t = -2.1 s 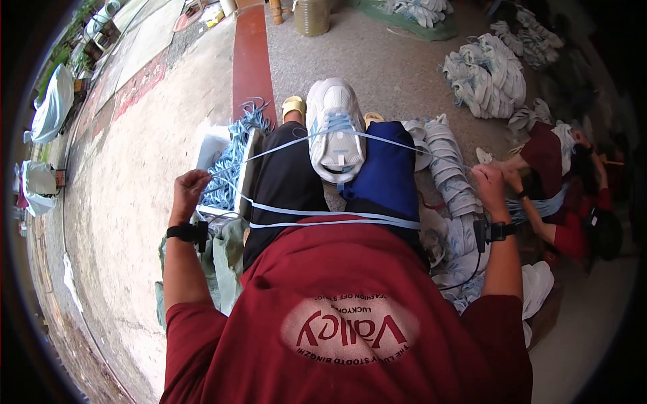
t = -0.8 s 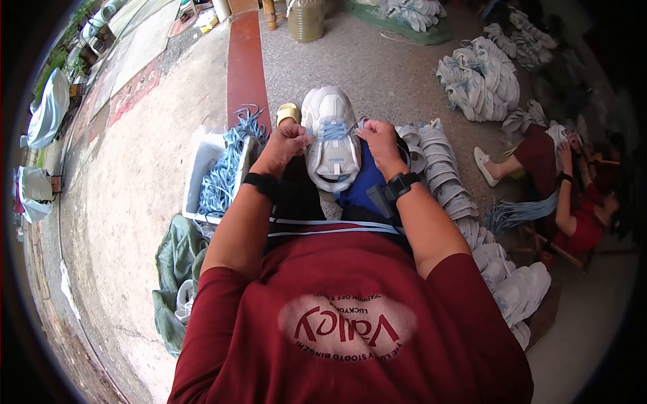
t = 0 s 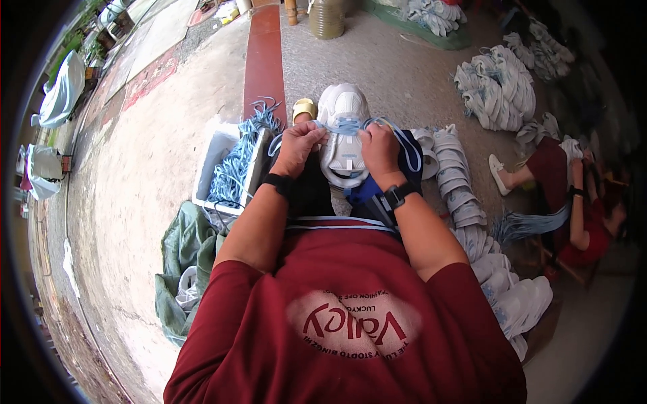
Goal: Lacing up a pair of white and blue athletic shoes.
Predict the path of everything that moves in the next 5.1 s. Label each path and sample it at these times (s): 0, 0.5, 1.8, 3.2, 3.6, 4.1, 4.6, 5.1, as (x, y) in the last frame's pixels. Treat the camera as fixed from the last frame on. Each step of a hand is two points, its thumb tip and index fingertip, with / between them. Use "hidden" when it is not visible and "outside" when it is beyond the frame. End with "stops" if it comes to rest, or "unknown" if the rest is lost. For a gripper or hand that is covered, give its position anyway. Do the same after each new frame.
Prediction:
light blue shoelace: (346, 127) (350, 125) (350, 126) (354, 127) (355, 128) (354, 126) (354, 127) (364, 128)
left hand: (325, 128)/(324, 134) (335, 136)/(329, 136) (334, 141)/(334, 135) (346, 141)/(341, 139) (348, 143)/(344, 138) (345, 140)/(343, 140) (348, 141)/(345, 139) (356, 141)/(353, 139)
right hand: (362, 137)/(369, 134) (373, 137)/(372, 133) (368, 152)/(367, 153) (370, 143)/(374, 140) (374, 139)/(374, 138) (369, 141)/(370, 142) (355, 148)/(350, 148) (391, 134)/(390, 132)

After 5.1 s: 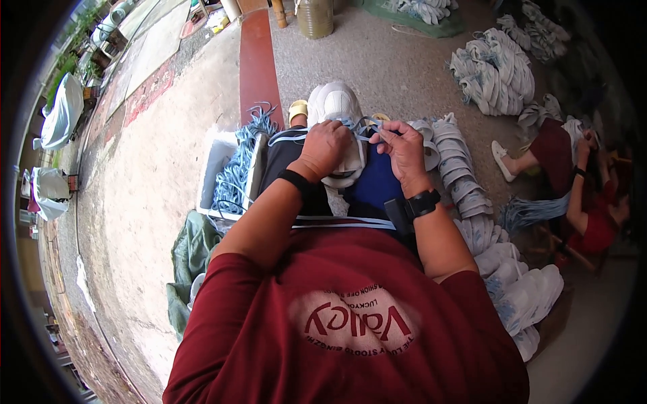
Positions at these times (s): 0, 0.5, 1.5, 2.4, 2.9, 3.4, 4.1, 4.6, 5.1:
light blue shoelace: (354, 126) (338, 129) stops
left hand: (347, 139)/(345, 138) (372, 157)/(373, 149) (366, 219)/(360, 218) (336, 176)/(333, 175) (331, 150)/(329, 142) (327, 149)/(324, 144) (327, 145)/(322, 144) (311, 138)/(310, 142) (313, 114)/(315, 121)
right hand: (382, 130)/(380, 128) (371, 129)/(370, 130) (352, 147)/(353, 146) (353, 144)/(352, 143) (345, 141)/(343, 142) (342, 144)/(341, 142) (342, 145)/(342, 143) (344, 152)/(342, 144) (338, 145)/(335, 144)

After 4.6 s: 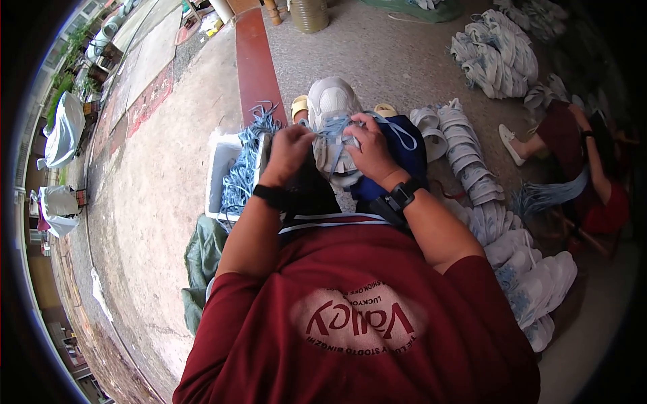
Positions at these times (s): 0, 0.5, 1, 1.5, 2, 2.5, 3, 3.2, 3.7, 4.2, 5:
left hand: (314, 135)/(313, 139) (313, 111)/(316, 117) (193, 182)/(196, 188) (329, 137)/(323, 138) (338, 133)/(330, 134) (328, 122)/(328, 125) (329, 123)/(327, 130) (327, 116)/(326, 126) (328, 115)/(323, 127) (325, 119)/(323, 130) (283, 146)/(281, 150)
right hand: (349, 146)/(346, 139) (342, 141)/(338, 140) (465, 156)/(468, 154) (362, 133)/(364, 127) (360, 122)/(358, 124) (345, 110)/(346, 122) (352, 112)/(355, 125) (352, 117)/(355, 130) (347, 119)/(354, 130) (357, 114)/(358, 119) (415, 127)/(416, 127)

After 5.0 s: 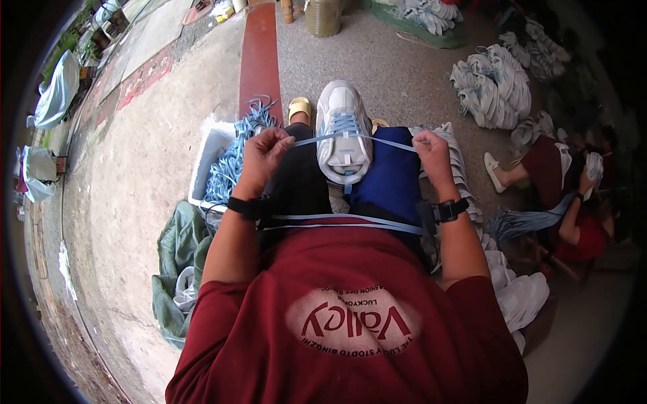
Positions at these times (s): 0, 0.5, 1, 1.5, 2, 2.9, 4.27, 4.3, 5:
left hand: (290, 141)/(287, 144) (271, 162)/(270, 158) (290, 164)/(284, 156) (327, 134)/(324, 121) (337, 148)/(335, 139) (334, 137)/(335, 136) (327, 151)/(324, 147) (327, 150)/(324, 146) (325, 150)/(322, 134)
right hand: (416, 143)/(416, 142) (421, 154)/(419, 154) (372, 143)/(380, 142) (365, 130)/(364, 124) (355, 144)/(366, 143) (356, 139)/(365, 140) (345, 142)/(344, 139) (344, 140)/(345, 139) (346, 149)/(347, 145)

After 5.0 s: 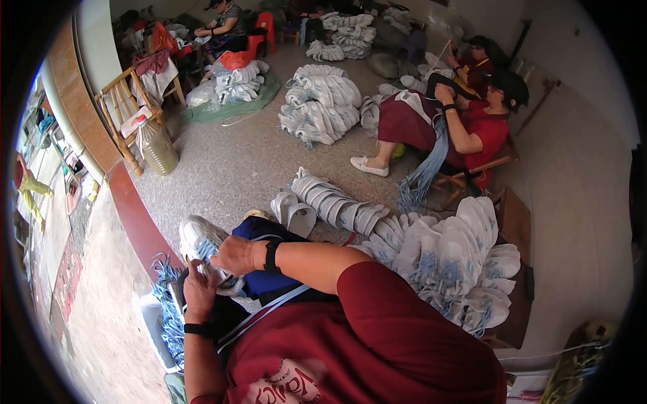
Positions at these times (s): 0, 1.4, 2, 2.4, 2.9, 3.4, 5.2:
light blue shoelace: (206, 248) (207, 248) (207, 249) (219, 249) (214, 244) (225, 233) (206, 250)
left hand: (212, 276)/(202, 266) (198, 263)/(195, 265) (204, 274)/(200, 277) (202, 288)/(198, 281) (179, 358)/(178, 358) (202, 388)/(201, 387) (199, 267)/(201, 272)
right hand: (223, 265)/(222, 261) (229, 238)/(230, 239) (233, 239)/(231, 241) (266, 223)/(269, 222) (335, 199)/(334, 199) (379, 213)/(378, 214) (219, 249)/(225, 246)

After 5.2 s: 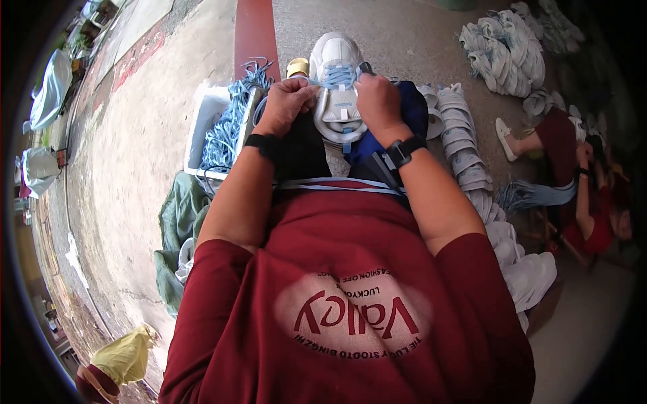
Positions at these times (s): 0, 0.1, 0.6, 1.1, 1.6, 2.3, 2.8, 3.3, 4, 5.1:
white athletic shoe: (338, 88) (339, 88) (341, 85) (342, 80) (338, 74) (336, 84) (342, 85) stops
light blue shoelace: (339, 77) (341, 77) (344, 74) (347, 82) (342, 75) (336, 77) (354, 76) (355, 74) (342, 81) (342, 81)
left hand: (316, 87)/(314, 94) (315, 85)/(315, 92) (326, 84)/(325, 92) (335, 92)/(326, 95) (324, 94)/(325, 89) (317, 90)/(315, 91) (352, 99)/(351, 100) (351, 94)/(349, 95) (227, 134)/(224, 138) (324, 81)/(325, 89)
right hand: (353, 86)/(361, 88) (357, 95)/(364, 94) (368, 87)/(370, 91) (347, 96)/(346, 97) (340, 90)/(341, 90) (395, 66)/(394, 79) (412, 98)/(410, 113) (406, 102)/(406, 116) (504, 130)/(503, 140) (368, 77)/(367, 82)

